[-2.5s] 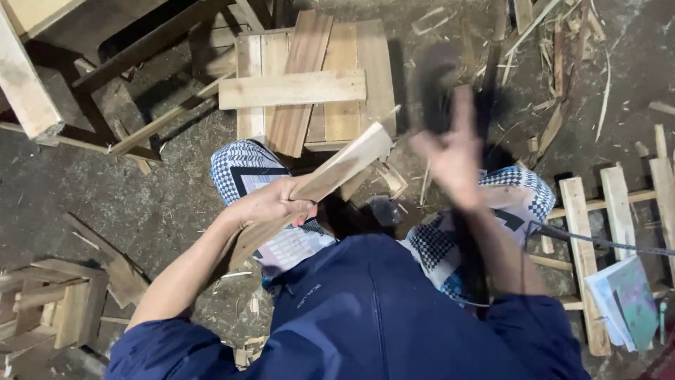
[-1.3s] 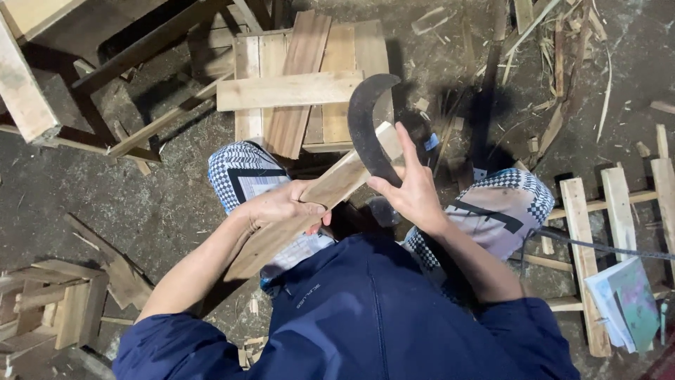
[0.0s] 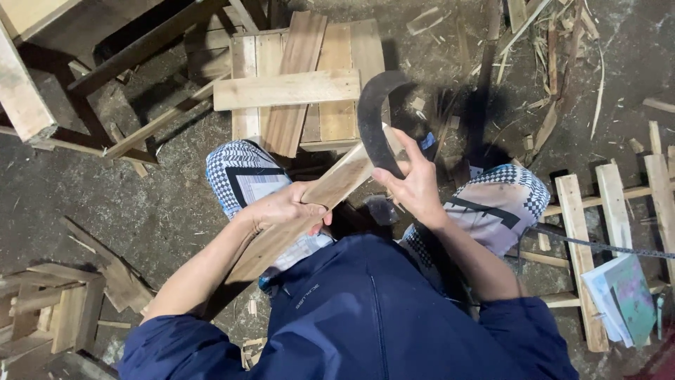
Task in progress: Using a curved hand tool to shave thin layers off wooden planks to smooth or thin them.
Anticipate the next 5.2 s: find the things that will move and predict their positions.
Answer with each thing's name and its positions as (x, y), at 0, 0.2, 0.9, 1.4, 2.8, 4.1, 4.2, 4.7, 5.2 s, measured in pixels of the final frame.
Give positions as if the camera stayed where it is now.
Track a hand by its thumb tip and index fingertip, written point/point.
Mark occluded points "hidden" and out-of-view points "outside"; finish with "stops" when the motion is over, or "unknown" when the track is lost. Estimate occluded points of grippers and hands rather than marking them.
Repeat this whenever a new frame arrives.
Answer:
long wooden plank: (303, 211) (303, 211) (311, 216) (316, 198) (319, 194) (286, 194) (285, 196) (276, 205) (276, 206)
curved dark billhook knife: (376, 139) (378, 140) (383, 139) (432, 118) (409, 113) (379, 137) (380, 133) (381, 135) (387, 136)
left hand: (326, 209)/(336, 200) (327, 212)/(340, 201) (336, 212)/(351, 195) (332, 205)/(350, 182) (321, 203)/(342, 168) (311, 180)/(334, 143) (310, 179)/(331, 143) (312, 182)/(330, 150) (310, 191)/(317, 157)
right hand: (373, 171)/(391, 128) (375, 169)/(391, 134) (379, 166)/(396, 127) (427, 144)/(430, 112) (398, 142)/(409, 123) (373, 168)/(414, 116) (378, 163)/(409, 115) (374, 161)/(411, 115) (381, 157)/(403, 122)

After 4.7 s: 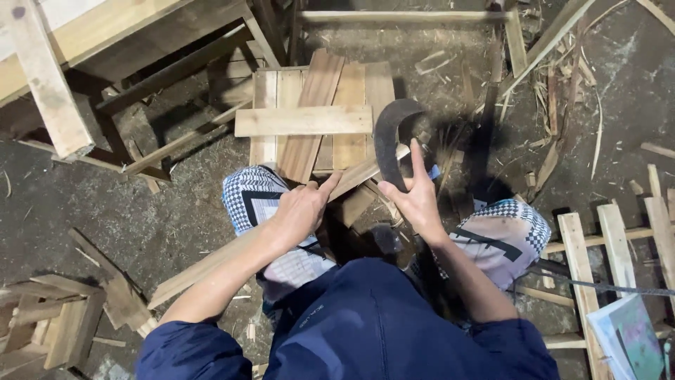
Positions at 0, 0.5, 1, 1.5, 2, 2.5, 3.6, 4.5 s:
long wooden plank: (283, 223) (282, 224) (285, 218) (241, 108) (280, 72) (251, 135) (227, 155) (242, 157)
curved dark billhook knife: (387, 160) (392, 162) (400, 158) (386, 147) (390, 152) (388, 149) (410, 135) (382, 139)
left hand: (318, 202)/(337, 172) (316, 210)/(324, 179) (313, 219)/(320, 208) (330, 128)/(328, 103) (323, 106)/(326, 71) (263, 156)/(310, 126) (193, 188)/(233, 149) (230, 181)/(266, 155)
right hand: (380, 185)/(415, 143) (386, 182)/(407, 149) (392, 175)/(416, 145) (384, 152)/(389, 131) (390, 189)/(397, 155) (384, 175)/(390, 180) (408, 164)/(413, 161) (395, 179)/(393, 174)

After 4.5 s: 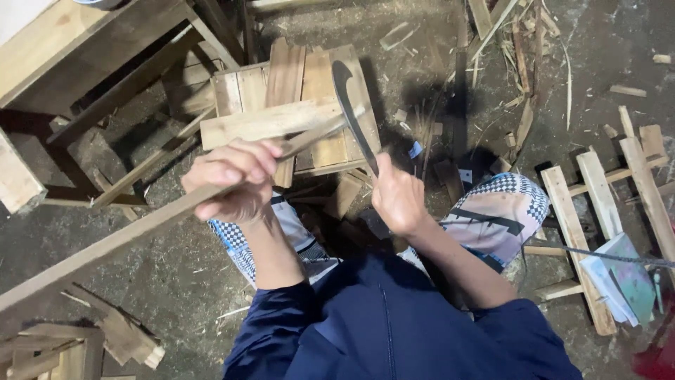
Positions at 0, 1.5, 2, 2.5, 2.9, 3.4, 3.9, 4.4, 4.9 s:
long wooden plank: (211, 190) (280, 145) (281, 144) (211, 159) (210, 145) (206, 158) (209, 166) (205, 171) (217, 169)
curved dark billhook knife: (359, 135) (373, 136) (383, 137) (384, 131) (377, 132) (360, 132) (373, 128) (377, 125) (368, 131)
left hand: (203, 218)/(237, 184) (238, 163)/(259, 135) (179, 159)/(203, 136) (81, 244)/(87, 207) (170, 152)/(175, 111) (196, 178)/(232, 142) (164, 192)/(206, 158) (168, 198)/(210, 162) (172, 197)/(214, 161)
right hand: (379, 174)/(377, 169) (379, 164)/(385, 167) (384, 163)/(389, 164) (389, 162)/(397, 158) (388, 163)/(393, 155) (378, 172)/(376, 160) (387, 167)/(385, 154) (391, 164)/(391, 152) (386, 171)/(385, 155)

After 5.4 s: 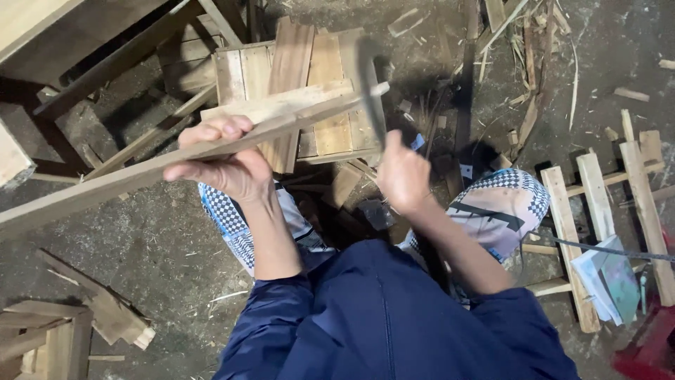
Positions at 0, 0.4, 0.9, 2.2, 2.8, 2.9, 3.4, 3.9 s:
long wooden plank: (216, 150) (212, 150) (212, 147) (211, 163) (220, 165) (221, 166) (217, 161) (214, 168)
left hand: (171, 178)/(213, 142) (154, 176)/(194, 144) (159, 172)/(201, 136) (172, 187)/(210, 154) (207, 189)/(263, 143) (215, 191)/(263, 147) (211, 175)/(255, 136) (197, 189)/(244, 146)

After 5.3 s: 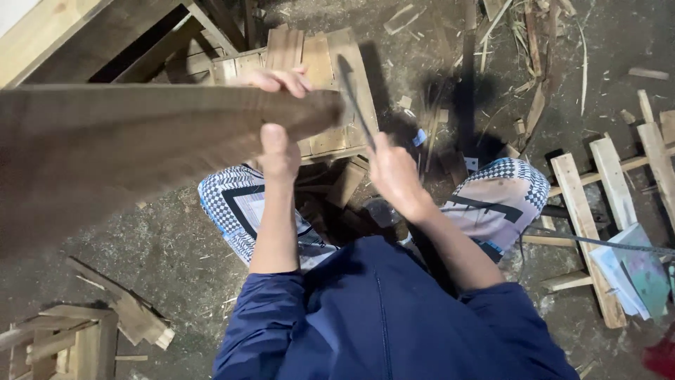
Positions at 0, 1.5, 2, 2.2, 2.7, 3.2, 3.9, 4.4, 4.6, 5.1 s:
long wooden plank: (200, 132) (217, 178) (211, 179) (206, 189) (208, 184) (200, 182) (203, 183) (192, 188) (194, 193) (201, 183)
curved dark billhook knife: (361, 121) (333, 129) (354, 122) (354, 116) (333, 129) (338, 134) (342, 131) (344, 131) (353, 130) (354, 125)
left hand: (279, 127)/(276, 100) (208, 202)/(232, 137) (185, 218)/(215, 152) (185, 230)/(215, 158) (185, 225)/(223, 158) (185, 221)/(219, 157) (196, 221)/(236, 155) (150, 234)/(200, 169) (128, 250)/(180, 177) (176, 233)/(234, 158)
right hand: (369, 150)/(370, 149) (355, 167)/(352, 154) (372, 161)/(367, 145) (373, 154)/(368, 138) (359, 173)/(354, 148) (356, 175)/(357, 157) (361, 168)/(360, 160) (360, 169)/(367, 160) (361, 167)/(359, 172) (362, 158)/(359, 156)

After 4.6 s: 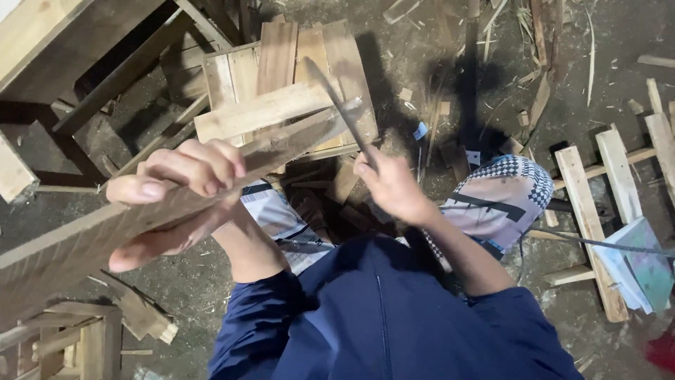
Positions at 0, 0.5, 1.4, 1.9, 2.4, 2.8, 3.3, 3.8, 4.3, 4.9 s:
long wooden plank: (179, 206) (186, 197) (199, 212) (204, 205) (181, 206) (196, 215) (199, 218) (186, 195) (193, 210) (199, 206)
curved dark billhook knife: (351, 127) (353, 121) (349, 125) (339, 126) (378, 111) (351, 125) stops
left hand: (114, 266)/(161, 192) (162, 248)/(218, 170) (156, 261)/(213, 195) (168, 254)/(228, 184) (48, 300)/(96, 233) (86, 324)/(150, 262) (98, 325)/(169, 268) (90, 267)/(117, 187) (122, 285)/(144, 202) (138, 275)/(162, 191)
right hand: (360, 165)/(358, 171) (361, 156)/(359, 153) (374, 167)/(371, 154) (365, 163)/(360, 161) (387, 144)/(387, 146) (368, 163)/(370, 148) (369, 163)/(368, 154) (368, 163)/(371, 150) (376, 159)/(374, 135) (378, 169)/(374, 150)

